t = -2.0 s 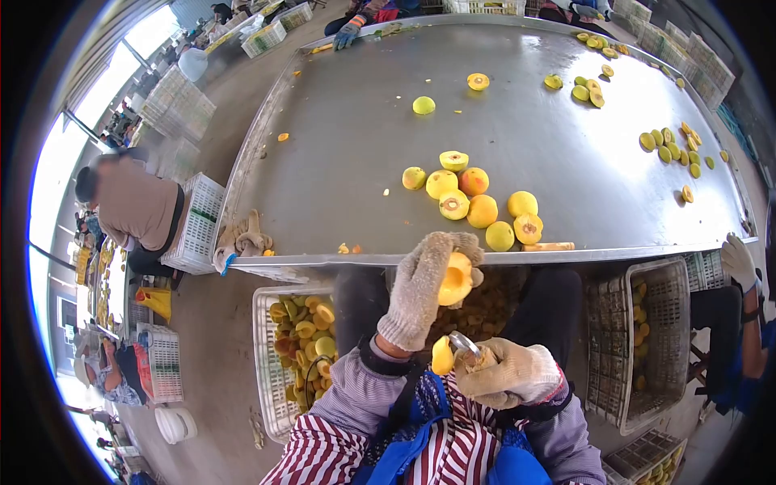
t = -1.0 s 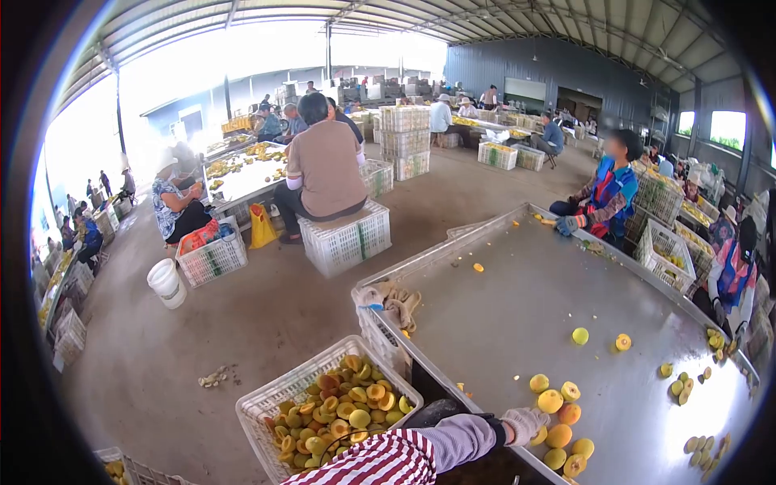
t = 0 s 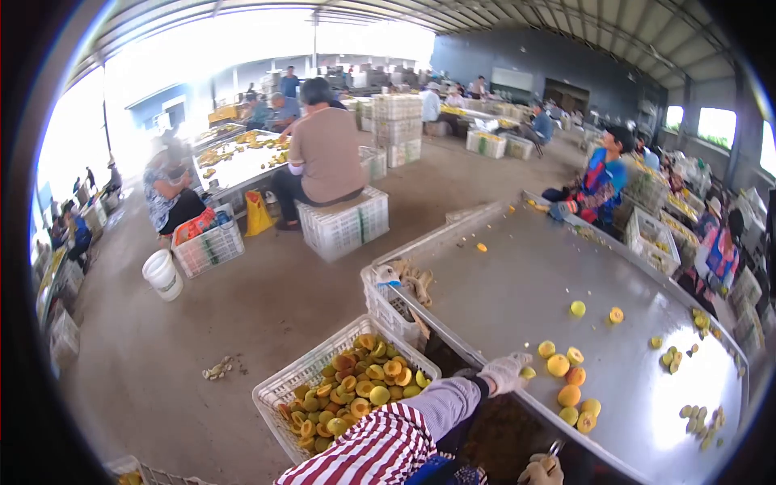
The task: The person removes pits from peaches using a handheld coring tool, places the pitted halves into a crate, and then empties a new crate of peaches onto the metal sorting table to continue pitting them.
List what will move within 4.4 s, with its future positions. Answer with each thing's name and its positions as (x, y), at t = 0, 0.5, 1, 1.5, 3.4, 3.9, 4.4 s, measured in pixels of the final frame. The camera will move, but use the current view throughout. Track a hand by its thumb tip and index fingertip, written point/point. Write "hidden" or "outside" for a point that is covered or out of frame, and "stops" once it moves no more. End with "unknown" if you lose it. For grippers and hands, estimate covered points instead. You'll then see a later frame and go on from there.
metal coring tool with wrapped handle: (553, 452) (605, 419) hidden hidden hidden hidden hidden
yellow-green peach half: (527, 372) (528, 355) (528, 355) (528, 355) hidden hidden hidden
left hand: (526, 378)/(526, 358) (507, 356)/(492, 354) unknown
right hand: (534, 460)/(535, 456) (601, 423)/(607, 419) unknown

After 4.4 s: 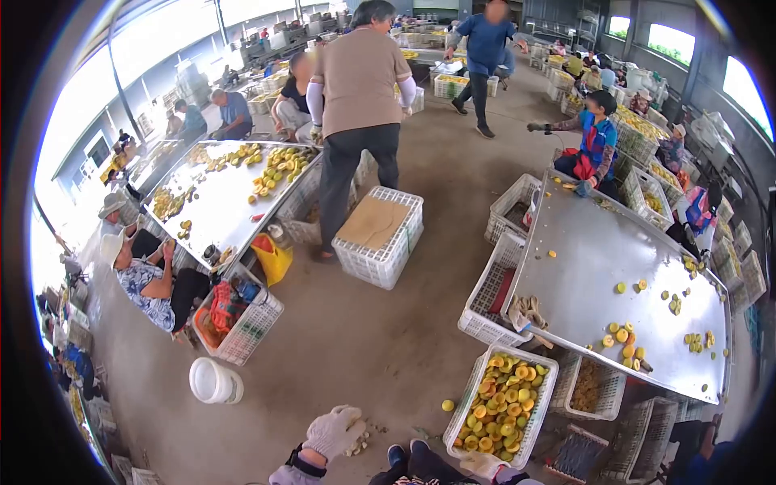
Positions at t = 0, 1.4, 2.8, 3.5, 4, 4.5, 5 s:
white plastic crate: hidden (514, 91) (521, 125) (518, 139) (517, 128) (519, 104) (531, 95)
left hand: (365, 425)/(360, 416) (493, 119)/(492, 122) (492, 128)/(491, 129) (486, 132)/(485, 132) (484, 125)/(486, 126) (485, 100)/(485, 102) (494, 89)/(494, 89)
right hand: (462, 462)/(462, 462) (503, 186)/(502, 193) (488, 125)/(485, 128) (473, 126)/(470, 128) (470, 119)/(468, 122) (475, 122)/(474, 122) (498, 117)/(498, 120)

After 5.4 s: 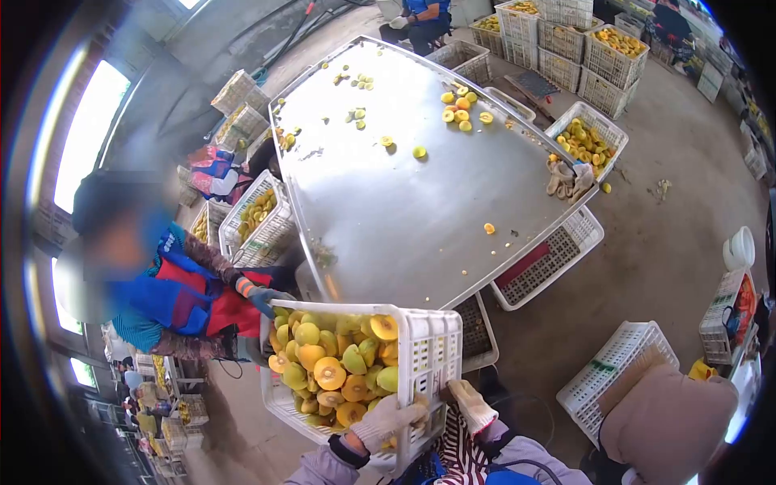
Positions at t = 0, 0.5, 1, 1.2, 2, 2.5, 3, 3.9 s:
white plastic crate: (360, 373) (366, 317) (313, 315) (304, 289) (364, 215) (373, 204) (340, 141) (356, 190)
left hand: (423, 410)/(424, 414) (467, 325)/(465, 334) (369, 401)/(382, 370) (334, 416)/(348, 403) (363, 262)/(371, 261) (363, 235)/(366, 235) (354, 145)/(342, 151) (447, 261)/(450, 265)
right hand: (449, 387)/(444, 385) (426, 408)/(429, 388) (413, 384)/(418, 380) (388, 285)/(406, 276) (491, 227)/(500, 216) (505, 247)/(506, 223) (507, 249)/(506, 224) (507, 234)/(512, 227)

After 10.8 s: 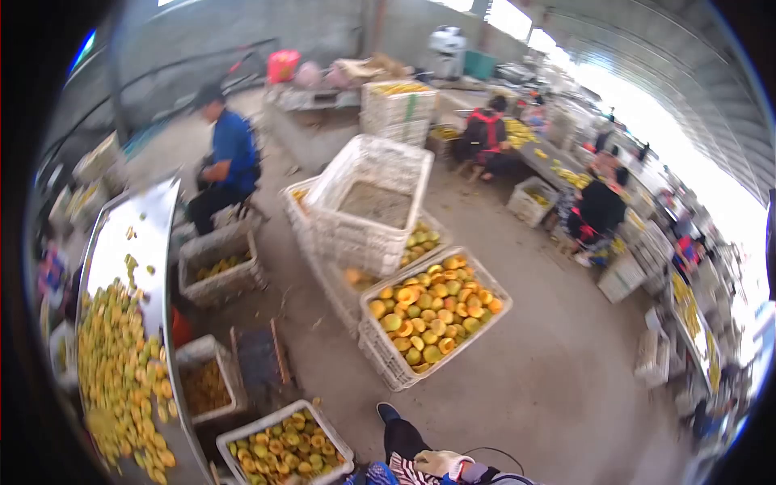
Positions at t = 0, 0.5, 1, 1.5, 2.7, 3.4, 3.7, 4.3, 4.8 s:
left hand: (295, 477)/(302, 477) outside outside (293, 430)/(302, 429) (182, 451)/(191, 451) (144, 367)/(141, 374) (145, 360)/(140, 365) (158, 361)/(151, 367) (222, 423)/(222, 427)
right hand: (417, 466)/(418, 460) (427, 393)/(428, 387) (375, 394)/(374, 388) (333, 317)/(334, 316) (185, 348)/(191, 347) (157, 337)/(151, 335) (156, 337)/(150, 335) (159, 334)/(155, 331) (169, 334)/(162, 331)

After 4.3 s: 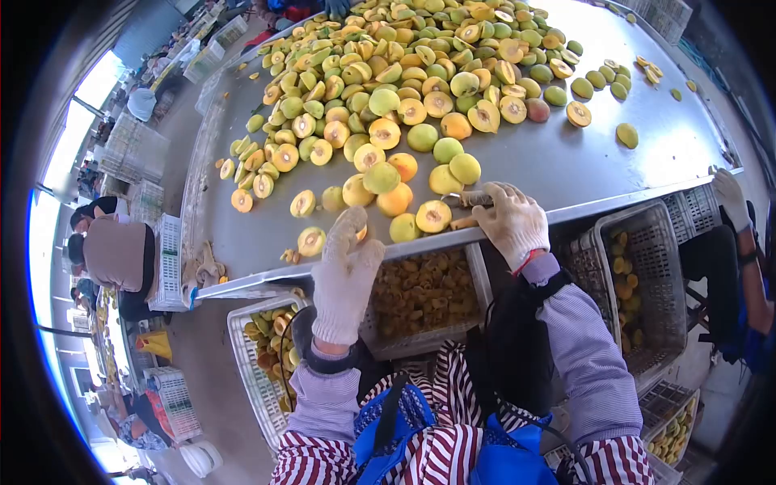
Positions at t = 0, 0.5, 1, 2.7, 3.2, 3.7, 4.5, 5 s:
metal coring tool with wrapped handle: (470, 199) (482, 198) (482, 198) (482, 198) (482, 198) (464, 201) (490, 177) (407, 293)
handful of yellow peach halves: hidden hidden hidden hidden hidden hidden (185, 315) (194, 346)
left hand: (371, 250)/(354, 216) (253, 421)/(250, 408) (335, 363)/(340, 340) (380, 356)/(388, 337) (339, 354)/(346, 336) (387, 217)/(379, 179) (172, 317)/(182, 299) (186, 344)/(185, 321)
right hand: (484, 211)/(489, 191) (482, 261)/(489, 231) (522, 412)/(519, 392) (660, 272)/(659, 261) (599, 153)/(593, 138) (479, 218)/(484, 197) (469, 214)/(482, 184) (390, 317)/(389, 339)

